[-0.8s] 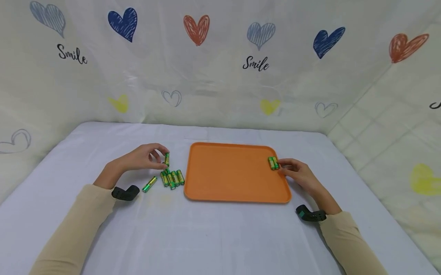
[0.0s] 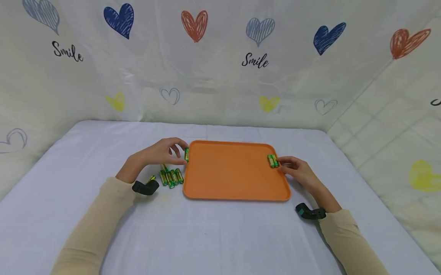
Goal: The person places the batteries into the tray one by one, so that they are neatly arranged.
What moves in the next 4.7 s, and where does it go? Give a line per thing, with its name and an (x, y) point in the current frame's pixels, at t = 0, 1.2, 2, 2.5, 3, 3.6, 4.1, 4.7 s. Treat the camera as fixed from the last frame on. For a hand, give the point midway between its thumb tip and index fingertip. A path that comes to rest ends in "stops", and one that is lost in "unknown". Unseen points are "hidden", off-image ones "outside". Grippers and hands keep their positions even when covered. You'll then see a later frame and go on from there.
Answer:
green and gold battery: (187, 155) (220, 153) (241, 156) (257, 154) (269, 153) (273, 158) (270, 159) (269, 160)
left hand: (192, 156) (225, 156) (247, 158) (263, 157) (274, 156) (281, 162) stops

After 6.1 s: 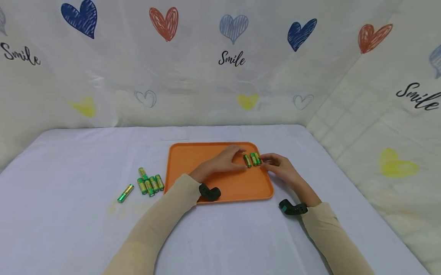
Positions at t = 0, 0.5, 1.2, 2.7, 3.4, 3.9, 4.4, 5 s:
left hand: (253, 160) (246, 157) (235, 159) (184, 166) (152, 172) (135, 182) (132, 193) (133, 191)

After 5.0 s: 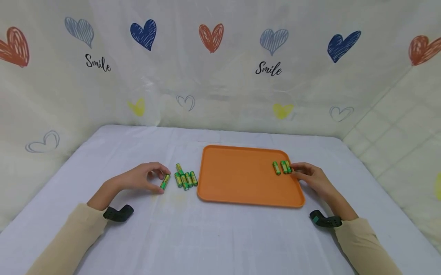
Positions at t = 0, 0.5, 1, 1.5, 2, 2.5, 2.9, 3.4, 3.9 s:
green and gold battery: (165, 182) (170, 174) (180, 168) (196, 164) (213, 163) (227, 162) (238, 160) (254, 162) (265, 165)
left hand: (172, 184) (177, 176) (186, 171) (203, 167) (219, 167) (233, 165) (244, 164) (261, 165) (272, 168)

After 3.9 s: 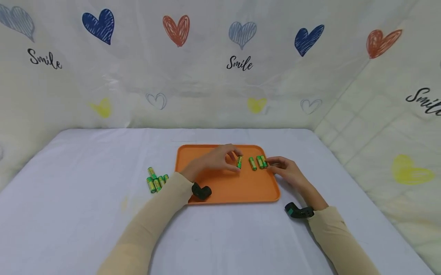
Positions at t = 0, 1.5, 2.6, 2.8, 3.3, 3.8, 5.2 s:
green and gold battery: (240, 162) (253, 162) stops
left hand: (247, 165) (262, 164) (261, 162) (259, 161) (257, 160) (252, 159) (215, 164)

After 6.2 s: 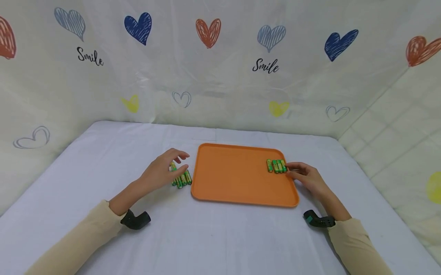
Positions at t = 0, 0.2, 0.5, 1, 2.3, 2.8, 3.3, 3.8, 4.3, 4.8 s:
green and gold battery: (174, 183) (174, 183) (174, 183) (172, 177) (175, 173) (184, 166) (202, 161) (220, 157) (234, 155) (246, 156)
left hand: (194, 163) (187, 166) (181, 172) (178, 178) (181, 175) (190, 168) (209, 163) (226, 160) (240, 158) (252, 158)

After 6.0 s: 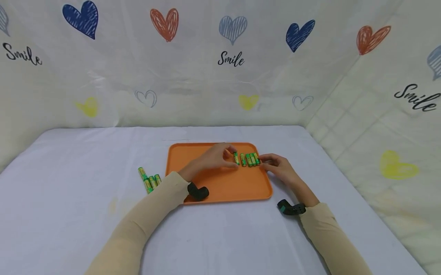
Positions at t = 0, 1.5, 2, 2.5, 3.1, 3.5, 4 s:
left hand: (244, 160) (248, 160) (247, 157) (243, 152) (232, 151) (219, 153) (203, 157)

